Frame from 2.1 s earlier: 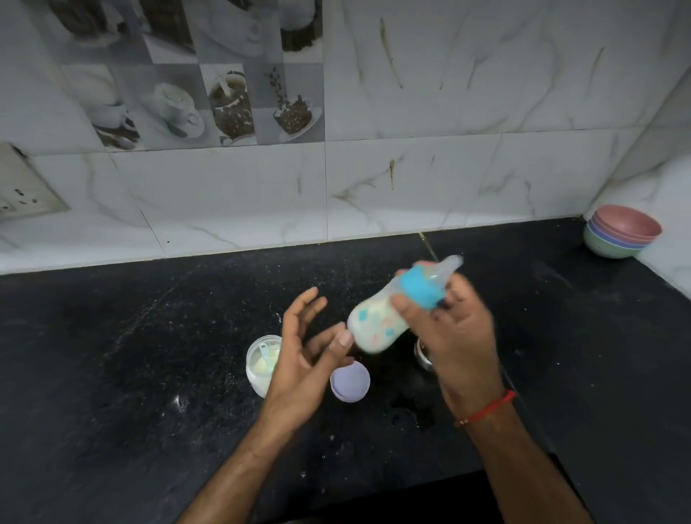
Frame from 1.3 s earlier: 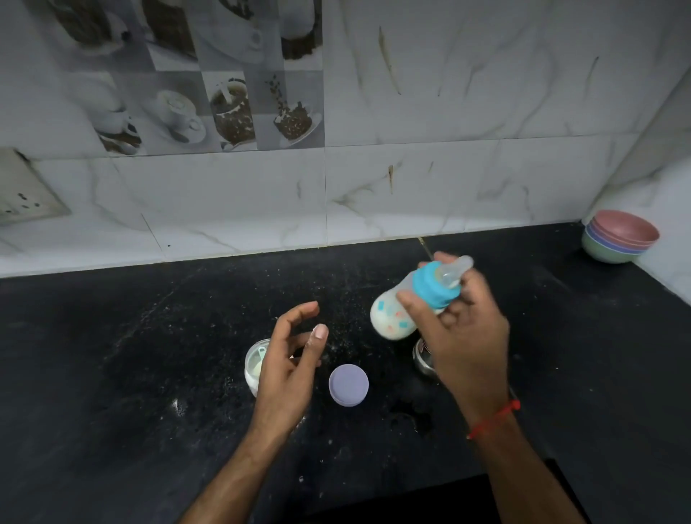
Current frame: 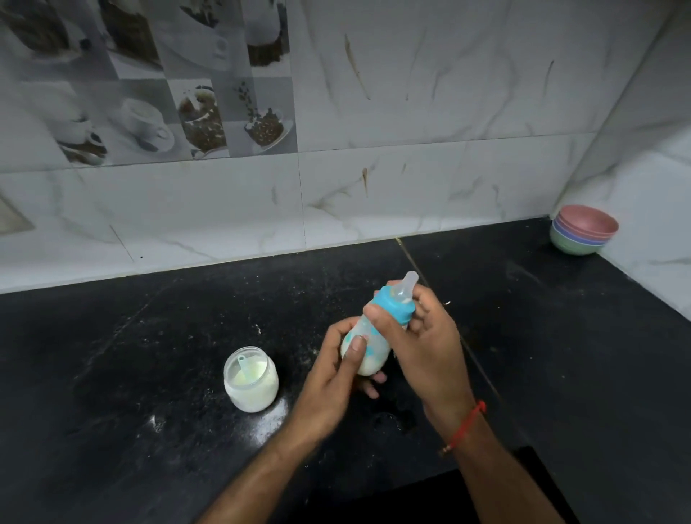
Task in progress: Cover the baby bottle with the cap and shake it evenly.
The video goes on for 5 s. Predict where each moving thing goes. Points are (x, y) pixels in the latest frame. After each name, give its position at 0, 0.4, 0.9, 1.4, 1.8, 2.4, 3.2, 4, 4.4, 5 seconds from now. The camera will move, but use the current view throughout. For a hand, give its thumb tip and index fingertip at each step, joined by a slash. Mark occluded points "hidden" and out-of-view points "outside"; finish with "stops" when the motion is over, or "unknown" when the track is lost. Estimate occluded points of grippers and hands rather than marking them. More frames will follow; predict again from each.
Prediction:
baby bottle with blue collar: (380, 327) (379, 316) (417, 295) (412, 308) (402, 325) (400, 327) (413, 319) (469, 297) (402, 335) (411, 336)
left hand: (364, 332)/(370, 327) (323, 307)/(375, 329) (295, 305)/(320, 309) (304, 305)/(326, 307) (303, 310)/(326, 309) (305, 314)/(327, 311) (299, 320)/(322, 317) (308, 314)/(329, 312) (315, 309)/(339, 312) (303, 320)/(327, 319)
right hand: (371, 311)/(384, 289) (367, 333)/(398, 263) (392, 307)/(436, 260) (391, 320)/(428, 277) (390, 328)/(420, 281) (390, 337)/(412, 294) (399, 330)/(433, 280) (431, 316)/(479, 271) (387, 338)/(416, 292) (395, 342)/(443, 280)

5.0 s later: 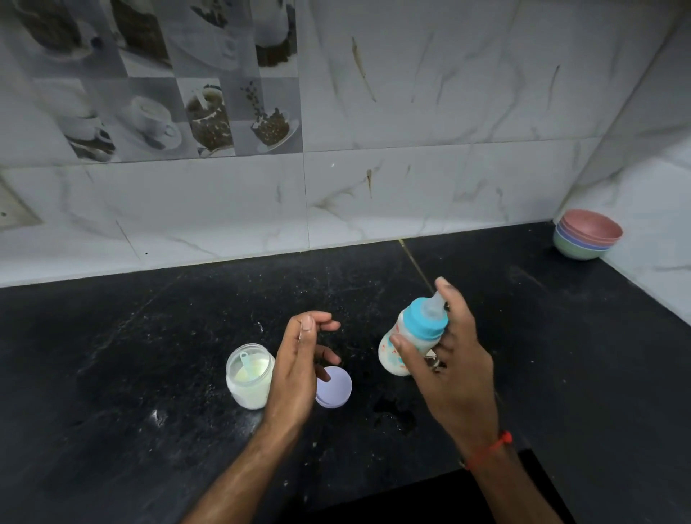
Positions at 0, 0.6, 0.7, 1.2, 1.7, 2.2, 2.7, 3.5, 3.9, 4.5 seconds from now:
baby bottle with blue collar: (413, 335) (446, 307) (413, 326) (409, 324) (399, 336) (409, 325) (392, 328) (448, 300) (408, 327) (410, 314)
left hand: (307, 317)/(330, 317) (310, 317)/(332, 315) (309, 318)/(332, 316) (315, 312)/(337, 312) (322, 311)/(344, 310) (325, 317)/(345, 317) (364, 332)/(379, 322) (316, 302)/(360, 322) (310, 307)/(348, 321) (319, 306)/(351, 318)
right hand: (397, 340)/(447, 280) (418, 318)/(501, 277) (400, 325)/(456, 275) (393, 326)/(444, 277) (382, 344)/(427, 287) (397, 326)/(423, 289) (405, 320)/(400, 293) (448, 298)/(452, 274) (405, 304)/(419, 296) (403, 299)/(422, 288)

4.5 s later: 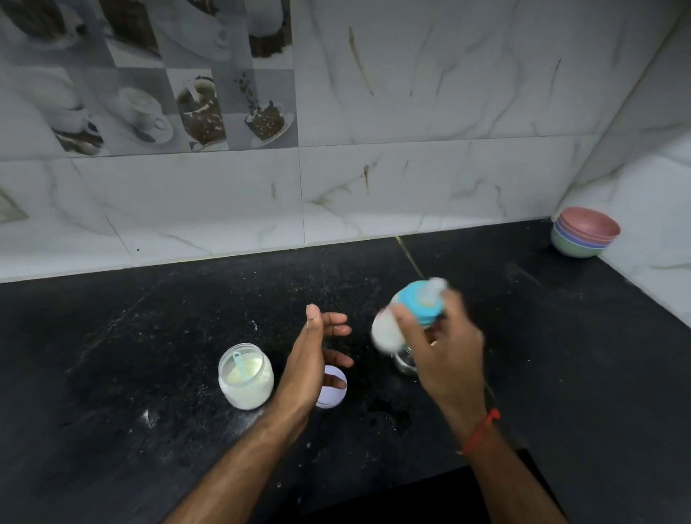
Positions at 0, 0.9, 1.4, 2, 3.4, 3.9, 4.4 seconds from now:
baby bottle with blue collar: (406, 317) (396, 315) (385, 294) (379, 299) (422, 275) (402, 290) (396, 299)
left hand: (312, 307)/(346, 319) (365, 327)/(375, 320) (337, 301)/(378, 308) (323, 305)/(389, 329) (309, 300)/(341, 298) (317, 300)/(345, 297) (351, 310)/(359, 299)
right hand: (399, 301)/(419, 290) (406, 286)/(398, 295) (394, 276)/(390, 259) (383, 269)/(377, 281) (409, 265)/(435, 251) (390, 279)/(416, 258) (389, 282)/(401, 272)

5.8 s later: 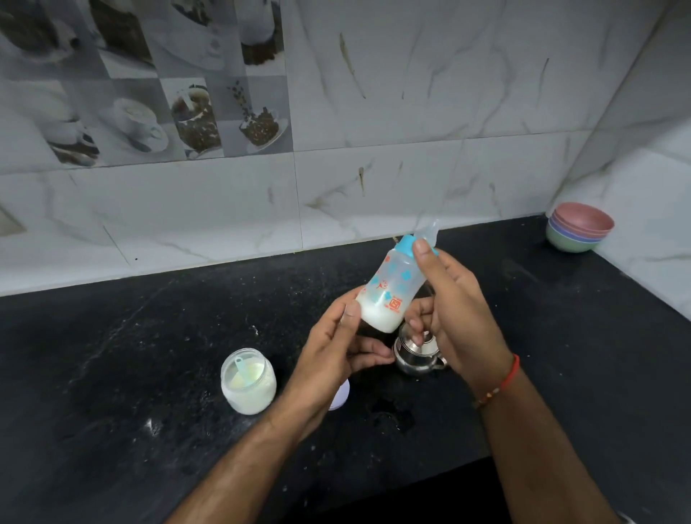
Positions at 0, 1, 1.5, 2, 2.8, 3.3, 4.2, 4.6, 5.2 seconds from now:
baby bottle with blue collar: (396, 283) (387, 285) (423, 267) (391, 313) (310, 329) (298, 342) (361, 264) (355, 257) (372, 244)
left hand: (359, 306)/(375, 291) (340, 305)/(382, 320) (295, 304)/(320, 308) (311, 306)/(325, 303) (335, 345)/(314, 328) (330, 359)/(299, 327) (289, 362)/(231, 314) (282, 373)/(237, 330) (306, 354)/(279, 314)
right hand: (420, 242)/(397, 259) (398, 251)/(398, 247) (420, 261)/(446, 245) (378, 298)/(400, 281) (350, 335)/(344, 327) (306, 332)/(311, 309) (380, 245)/(375, 231) (372, 233)/(377, 222) (391, 213)/(379, 212)

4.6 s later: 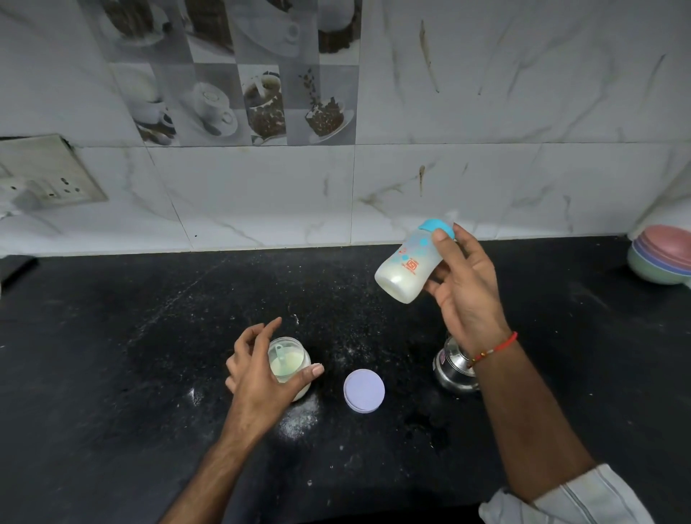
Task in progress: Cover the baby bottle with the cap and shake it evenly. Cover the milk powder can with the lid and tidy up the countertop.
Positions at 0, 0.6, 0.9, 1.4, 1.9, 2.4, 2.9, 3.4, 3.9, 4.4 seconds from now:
baby bottle with blue collar: (413, 261) (437, 250) (452, 254) (421, 280) (431, 260) (465, 248) (462, 257) (380, 331) stops
round lavender lid: (364, 390) (364, 390) (364, 390) (364, 390) (364, 390) (364, 390) (364, 390) (364, 390) (358, 391) (361, 345)
left hand: (322, 370)/(282, 319) (349, 355)/(325, 309) (354, 356)/(332, 313) (351, 357)/(334, 317) (354, 358)/(337, 317) (358, 354)/(339, 317) (372, 360)/(352, 319) (327, 373)/(277, 320) (319, 392)/(253, 337) (334, 394)/(299, 329)
right hand: (435, 238)/(439, 226) (461, 219)/(445, 216) (458, 241)/(427, 241) (420, 257)/(435, 206) (419, 246)/(456, 174) (449, 216)/(516, 165) (428, 238)/(494, 183) (372, 331)/(383, 291) (342, 389)/(352, 350) (358, 356)/(380, 333)

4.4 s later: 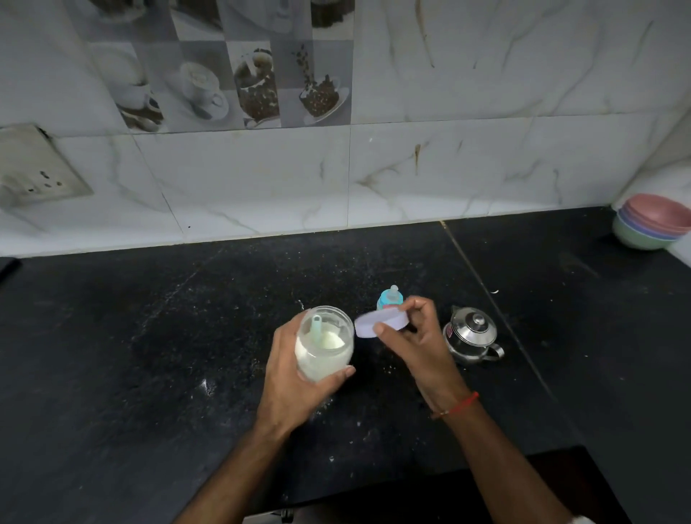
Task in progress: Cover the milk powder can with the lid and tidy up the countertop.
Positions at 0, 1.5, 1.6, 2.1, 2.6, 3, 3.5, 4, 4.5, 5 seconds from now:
clear milk powder jar: (324, 345) (390, 392) (390, 391) (402, 403) (391, 405) (399, 422) (395, 358) (322, 323) (329, 307) (326, 304)
round lavender lid: (381, 322) (416, 364) (417, 362) (436, 367) (422, 358) (435, 379) (419, 334) (320, 296) stops
left hand: (354, 372)/(313, 312) (396, 427)/(354, 292) (390, 423)/(356, 292) (404, 406)/(387, 322) (395, 394)/(396, 360) (403, 437)/(418, 370) (411, 397)/(398, 311) (345, 329)/(300, 301) (349, 324)/(305, 291) (344, 322)/(304, 285)
right hand: (376, 334)/(395, 311) (430, 376)/(394, 318) (427, 382)/(397, 315) (428, 383)/(396, 319) (401, 384)/(400, 330) (413, 392)/(386, 324) (397, 335)/(393, 304) (393, 333)/(402, 313) (382, 319)/(391, 293) (419, 319)/(434, 276)

